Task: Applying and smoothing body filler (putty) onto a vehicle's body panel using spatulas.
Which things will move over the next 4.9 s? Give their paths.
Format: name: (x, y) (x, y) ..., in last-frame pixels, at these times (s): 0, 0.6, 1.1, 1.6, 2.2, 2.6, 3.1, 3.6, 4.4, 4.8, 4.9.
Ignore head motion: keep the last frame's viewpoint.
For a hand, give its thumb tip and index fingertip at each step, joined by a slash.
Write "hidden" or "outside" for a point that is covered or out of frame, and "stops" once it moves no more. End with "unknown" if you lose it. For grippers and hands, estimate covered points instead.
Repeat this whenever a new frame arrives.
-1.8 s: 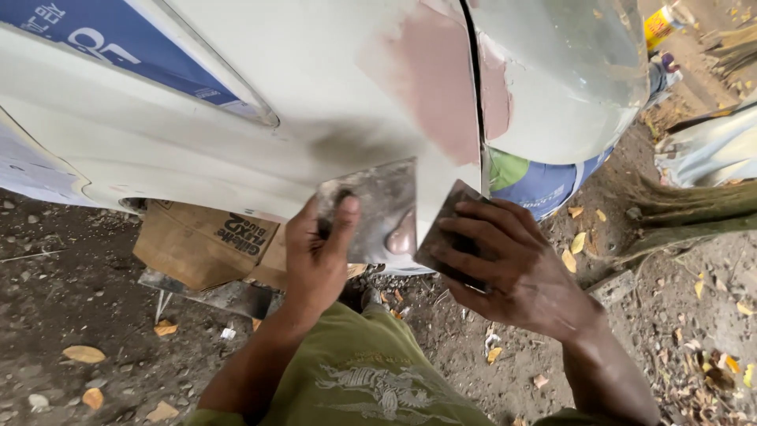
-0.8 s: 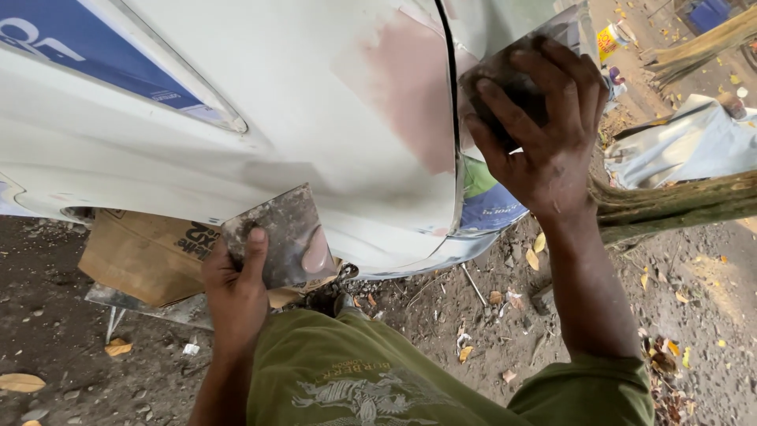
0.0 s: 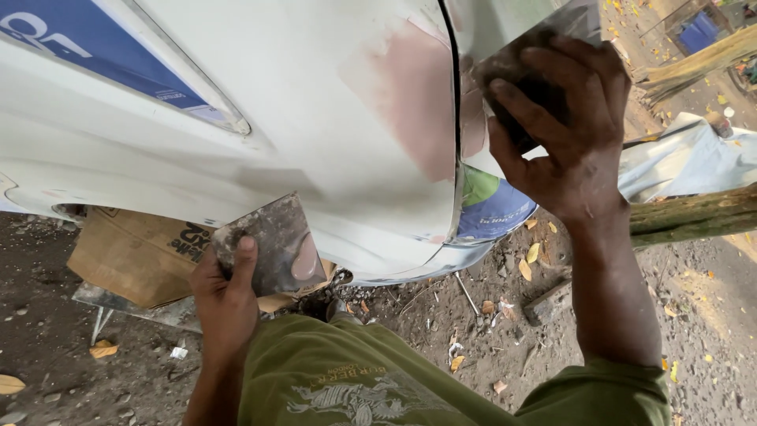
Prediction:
wide metal spatula with putty blob: (271, 246) (272, 245) (270, 242) (270, 242) (275, 239) (278, 237) (304, 245) (335, 267) (314, 253) (350, 242) (336, 243)
dark metal putty spreader: (538, 76) (527, 82) (521, 91) (517, 106) (514, 125) (513, 135) (545, 154) (472, 207) (521, 56) (441, 257) (446, 239)
left hand: (248, 240)/(256, 240) (250, 238)/(257, 239) (248, 237)/(257, 235) (247, 237)/(255, 234) (252, 234)/(258, 233) (256, 232)/(260, 232) (284, 237)/(292, 242) (306, 260)/(313, 276) (293, 243)/(291, 269) (317, 236)/(325, 253) (299, 221)/(314, 231)
right hand: (498, 115)/(495, 88) (492, 123)/(486, 97) (491, 140)/(488, 115) (484, 153)/(484, 125) (486, 163)/(484, 149) (486, 173)/(484, 155) (509, 198)/(502, 174) (454, 254)/(454, 237) (521, 120)/(503, 91) (441, 310)/(435, 282) (446, 304)/(435, 269)

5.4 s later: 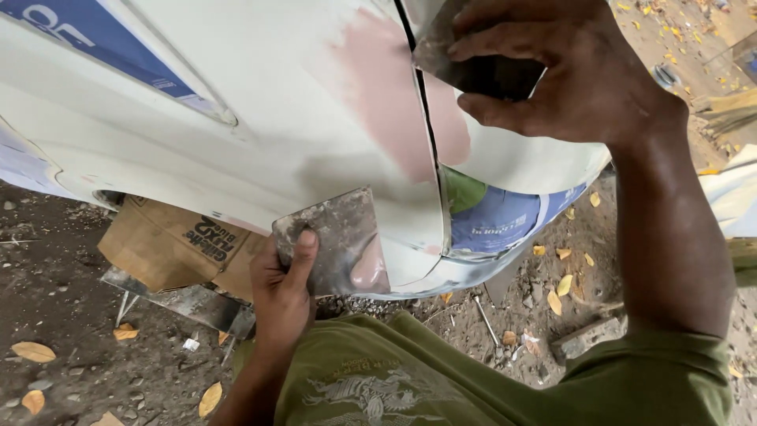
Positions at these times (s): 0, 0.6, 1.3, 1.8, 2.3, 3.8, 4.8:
wide metal spatula with putty blob: (332, 244) (359, 243) (368, 249) (358, 255) (355, 252) (376, 266) (417, 297)
dark metal putty spreader: (475, 50) (531, 84) (480, 241) (537, 83) (514, 114) (427, 328) (446, 340)
left hand: (307, 237)/(321, 238) (339, 232)/(347, 236) (339, 239)/(351, 241) (335, 242)/(348, 246) (334, 240)/(345, 250) (353, 250)/(360, 261) (414, 287)/(406, 275)
right hand: (470, 105)/(467, 60) (514, 138)/(507, 102) (520, 304)/(497, 255) (583, 108)/(554, 62) (546, 140)/(527, 104) (410, 358)/(415, 329) (420, 387)/(430, 359)

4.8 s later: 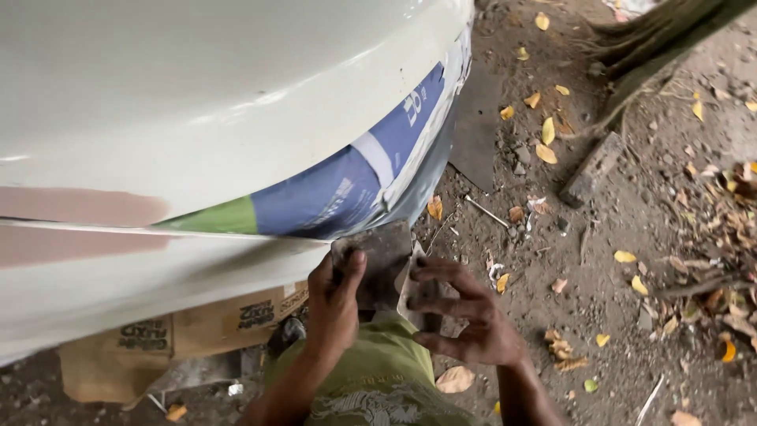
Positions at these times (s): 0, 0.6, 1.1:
wide metal spatula with putty blob: (373, 265) (405, 232) (426, 174)
dark metal putty spreader: (421, 291) (492, 223) (518, 162)
left hand: (359, 260)/(356, 247) (388, 214)/(385, 230) (408, 157)/(403, 179)
right hand: (416, 349)/(411, 318) (478, 244)/(467, 234) (517, 203)/(510, 173)

